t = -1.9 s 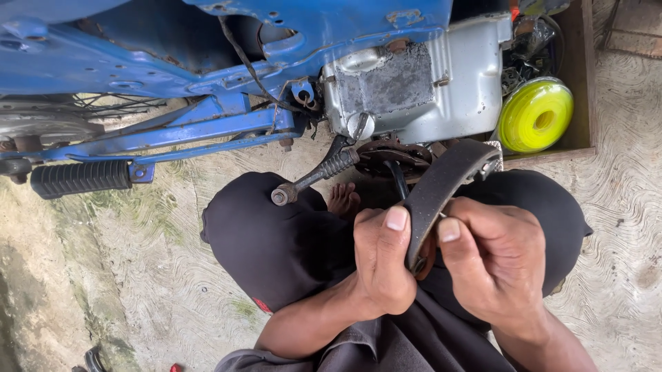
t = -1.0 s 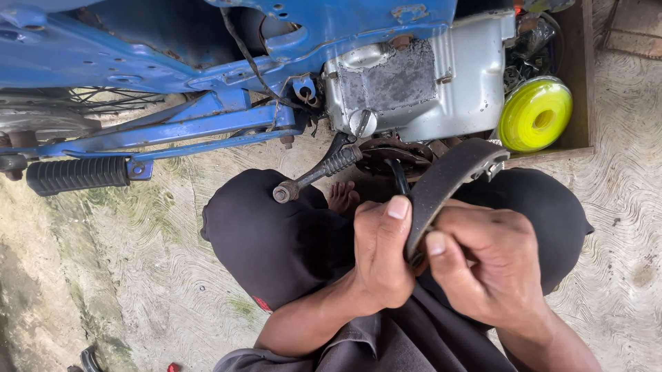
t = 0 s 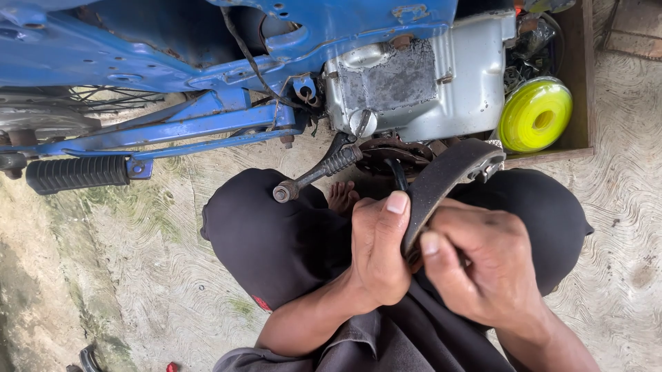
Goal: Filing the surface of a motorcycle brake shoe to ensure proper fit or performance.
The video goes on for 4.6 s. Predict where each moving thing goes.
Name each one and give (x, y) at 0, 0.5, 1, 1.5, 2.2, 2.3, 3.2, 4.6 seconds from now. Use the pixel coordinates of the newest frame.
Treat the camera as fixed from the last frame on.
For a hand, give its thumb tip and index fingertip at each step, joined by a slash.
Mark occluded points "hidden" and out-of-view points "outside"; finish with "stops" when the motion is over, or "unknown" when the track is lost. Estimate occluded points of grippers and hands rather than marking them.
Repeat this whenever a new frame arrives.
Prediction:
curved dark brake shoe: (437, 183) (434, 182) (429, 179) (425, 180) (428, 180) (423, 175) (427, 181) (434, 184)
small thin metal file: hidden hidden hidden hidden (423, 225) (408, 240) hidden hidden
left hand: (404, 204)/(407, 246) (402, 204)/(403, 247) (398, 202)/(399, 245) (396, 200)/(398, 243) (403, 199)/(401, 241) (394, 195)/(398, 239) (400, 204)/(404, 245) (405, 212)/(411, 250)
right hand: (421, 238)/(437, 264) (423, 237)/(433, 261) (417, 249)/(414, 260) (415, 247)/(410, 249) (420, 234)/(425, 250) (408, 249)/(400, 244) (416, 237)/(429, 259) (426, 231)/(439, 261)

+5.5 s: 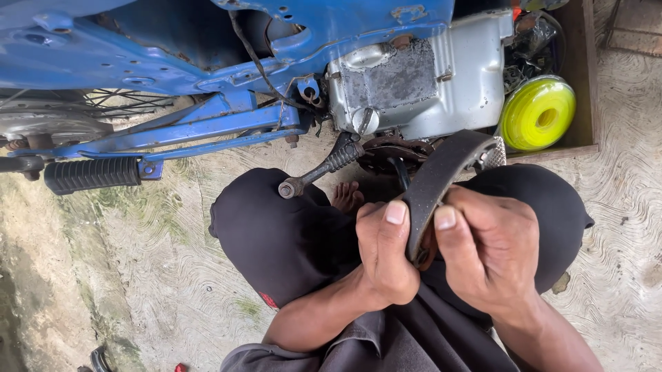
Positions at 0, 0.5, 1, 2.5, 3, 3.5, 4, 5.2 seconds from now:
small thin metal file: hidden (439, 210) (460, 190) (461, 184) (440, 215) hidden hidden hidden
left hand: (405, 211)/(419, 251) (404, 213)/(422, 250) (408, 218)/(427, 255) (405, 217)/(425, 255) (405, 219)/(420, 254) (405, 213)/(418, 255) (405, 213)/(418, 255) (400, 206)/(405, 246)
right hand: (437, 211)/(442, 240) (437, 219)/(438, 246) (460, 200)/(454, 230) (463, 195)/(451, 221) (441, 223)/(439, 247) (438, 224)/(442, 252) (443, 220)/(437, 238) (419, 235)/(422, 249)

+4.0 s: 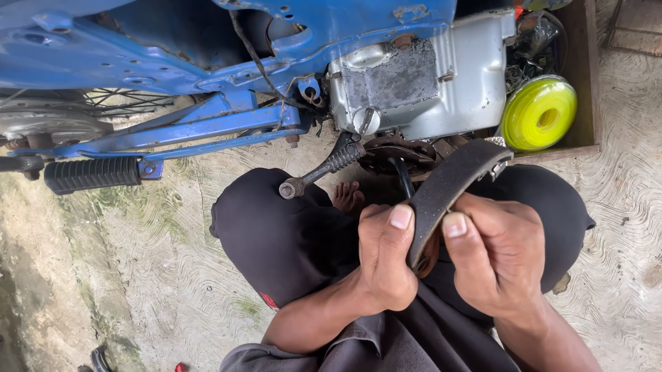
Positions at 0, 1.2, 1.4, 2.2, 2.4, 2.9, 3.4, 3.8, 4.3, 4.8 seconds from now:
curved dark brake shoe: (444, 186) (439, 183) (441, 183) (419, 158) (418, 158) (428, 140) (416, 117) (415, 154) (447, 180) (448, 184)
left hand: (409, 213)/(422, 256) (404, 206)/(409, 246) (407, 205)/(410, 248) (367, 195)/(407, 235) (367, 193)/(413, 244) (376, 174)/(430, 220) (412, 180)/(443, 142) (378, 164)/(416, 207) (408, 183)/(427, 243) (417, 197)/(425, 252)
right hand: (448, 220)/(441, 238) (423, 235)/(426, 250) (437, 225)/(437, 249) (570, 210)/(543, 235) (562, 206)/(540, 235) (468, 210)/(451, 225) (450, 209)/(443, 217) (443, 218)/(441, 239) (444, 217)/(436, 244) (435, 223)/(432, 250)

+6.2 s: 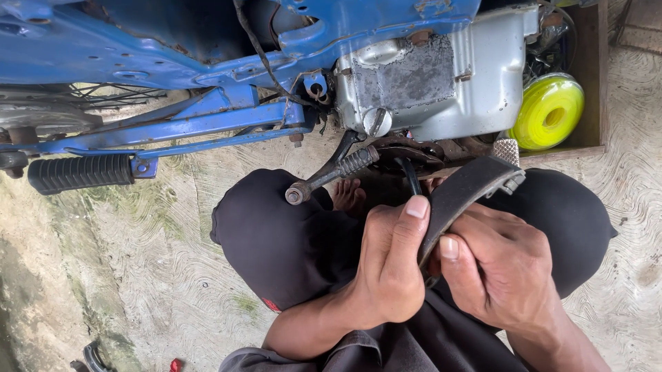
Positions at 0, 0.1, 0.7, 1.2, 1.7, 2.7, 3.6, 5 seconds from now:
curved dark brake shoe: (455, 198) (454, 196) (451, 192) (449, 189) (446, 184) (471, 207) (474, 203) (472, 209)
left hand: (425, 209)/(425, 265) (415, 214)/(424, 238) (416, 201)/(415, 251) (419, 204)/(419, 249) (418, 194)/(422, 246) (434, 231)/(451, 236) (444, 227)/(449, 253) (446, 229)/(447, 263)
right hand: (440, 236)/(436, 253) (438, 244)/(429, 241) (433, 245)/(429, 242) (438, 239)/(430, 237) (443, 227)/(438, 239) (483, 238)/(472, 254) (470, 232)/(463, 252) (480, 232)/(470, 240)

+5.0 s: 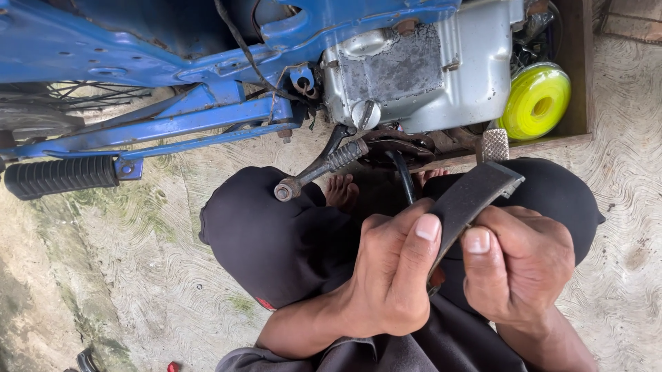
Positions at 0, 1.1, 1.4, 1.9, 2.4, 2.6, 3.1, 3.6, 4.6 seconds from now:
curved dark brake shoe: (460, 205) (454, 202) (448, 197) (445, 194) (444, 195) (448, 196) (446, 195) (445, 197) (467, 215)
left hand: (434, 226)/(437, 259) (427, 218)/(425, 259) (423, 216)/(420, 254) (419, 213)/(419, 249) (418, 215)/(415, 253) (425, 216)/(419, 253) (422, 213)/(418, 251) (420, 216)/(418, 252) (426, 236)/(450, 255)
right hand: (470, 227)/(461, 235) (447, 229)/(462, 263) (437, 236)/(433, 242) (434, 235)/(428, 243) (430, 240)/(430, 249) (435, 240)/(436, 251) (434, 244)/(432, 247) (429, 247)/(430, 251) (485, 244)/(479, 260)

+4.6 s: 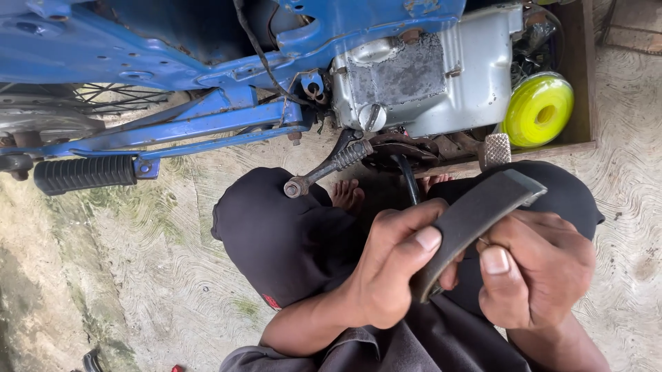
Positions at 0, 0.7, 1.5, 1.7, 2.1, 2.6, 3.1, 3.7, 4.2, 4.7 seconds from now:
curved dark brake shoe: (470, 218) (462, 222) (461, 216) (460, 215) (460, 214) (457, 211) stops
small thin metal file: (484, 241) (466, 249) (463, 242) hidden hidden hidden hidden hidden hidden hidden
left hand: (430, 237)/(454, 256) (438, 220)/(442, 282) (436, 216)/(440, 276) (435, 217)/(442, 274) (435, 215)/(432, 267) (432, 209)/(425, 262) (430, 206)/(426, 257) (430, 208)/(434, 264) (427, 208)/(426, 263) (430, 209)/(432, 263)
right hand: (487, 246)/(481, 263) (461, 249)/(452, 274) (460, 240)/(464, 274) (455, 240)/(456, 272) (451, 246)/(456, 264) (444, 241)/(452, 255) (439, 243)/(448, 255) (447, 244)/(460, 268) (440, 247)/(462, 275) (438, 245)/(452, 262)

